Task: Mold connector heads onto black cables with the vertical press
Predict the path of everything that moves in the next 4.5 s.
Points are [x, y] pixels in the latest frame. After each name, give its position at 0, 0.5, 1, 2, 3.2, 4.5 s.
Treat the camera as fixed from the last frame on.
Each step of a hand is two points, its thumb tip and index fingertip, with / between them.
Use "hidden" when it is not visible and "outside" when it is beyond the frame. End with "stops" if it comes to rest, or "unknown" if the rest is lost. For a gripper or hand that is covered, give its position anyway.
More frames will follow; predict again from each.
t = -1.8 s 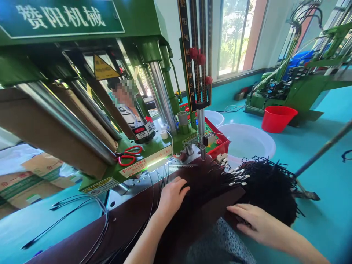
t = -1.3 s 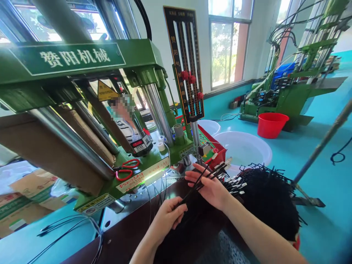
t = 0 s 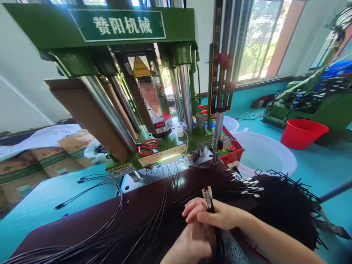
bunch of black cables with bare metal plugs: [212, 214] [208, 216] [193, 202] [205, 208] [204, 207] [200, 213]
long metal jig bar: [193, 165] [193, 165] [191, 165] [207, 182] [204, 183] [205, 184]
left hand: [213, 234]/[216, 228] [206, 202]/[218, 213] [198, 194]/[202, 201] [217, 200]/[211, 206] [213, 197]/[208, 205] [195, 186]/[193, 194]
right hand: [200, 213]/[189, 221] [191, 197]/[182, 196] [198, 175]/[193, 169] [218, 193]/[211, 188] [216, 197]/[210, 188] [218, 196]/[212, 186]

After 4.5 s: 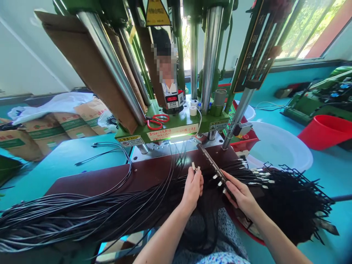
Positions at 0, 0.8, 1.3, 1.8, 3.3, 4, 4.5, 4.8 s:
bunch of black cables with bare metal plugs: [205, 192] [207, 194] [206, 193] [205, 196] [207, 196] [210, 187] [190, 175] [191, 169]
long metal jig bar: [215, 168] [209, 173] [212, 170] [207, 173] [207, 172] [211, 165] [185, 159] [188, 155]
left hand: [203, 168]/[200, 175] [208, 175]/[204, 181] [191, 166]/[191, 173] [203, 171]/[199, 175] [200, 171]/[196, 182] unknown
right hand: [226, 181]/[220, 170] [222, 186]/[215, 174] [226, 182]/[219, 173] [223, 185]/[215, 175] [224, 185]/[215, 176] [226, 173]/[219, 168] [200, 156]/[194, 154] [206, 150]/[200, 146]

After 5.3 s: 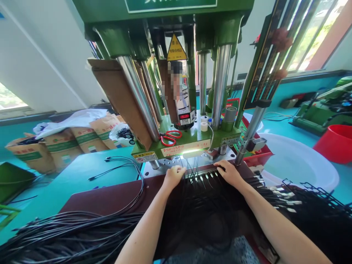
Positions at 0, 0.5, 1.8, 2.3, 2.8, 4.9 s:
bunch of black cables with molded heads: [191, 170] [193, 169] [192, 165] [191, 165] [191, 162] [199, 163]
left hand: [185, 168]/[182, 173] [197, 157]/[198, 157] [197, 156]/[197, 156] [197, 155]/[197, 157] [197, 154]/[197, 156] [200, 155]/[203, 157]
right hand: [219, 168]/[213, 166] [219, 168]/[213, 168] [219, 168]/[213, 169] [198, 144]/[196, 141] unknown

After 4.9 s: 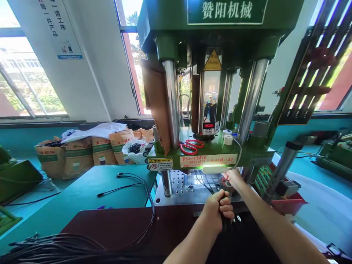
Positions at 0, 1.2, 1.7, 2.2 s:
bunch of black cables with bare metal plugs: [225, 231] [225, 231] [229, 240] [251, 247]
bunch of black cables with molded heads: [221, 199] [131, 193] stops
long metal jig bar: [212, 213] [212, 213] [227, 219] [242, 204]
long metal jig bar: [220, 175] [219, 201] stops
left hand: [222, 189]/[226, 193] [121, 186]/[114, 190] outside outside
right hand: [224, 162]/[221, 166] [246, 200]/[238, 197] [248, 212]/[243, 210] [269, 203]/[257, 200]

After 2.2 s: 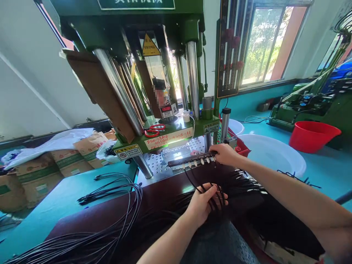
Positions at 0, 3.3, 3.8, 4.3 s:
bunch of black cables with bare metal plugs: [203, 183] [186, 174] stops
left hand: [217, 185]/[220, 188] [172, 153]/[173, 154] [173, 150]/[175, 152] unknown
right hand: [217, 155]/[211, 155] [182, 152]/[181, 151] [181, 152]/[182, 151] [178, 152]/[178, 152]

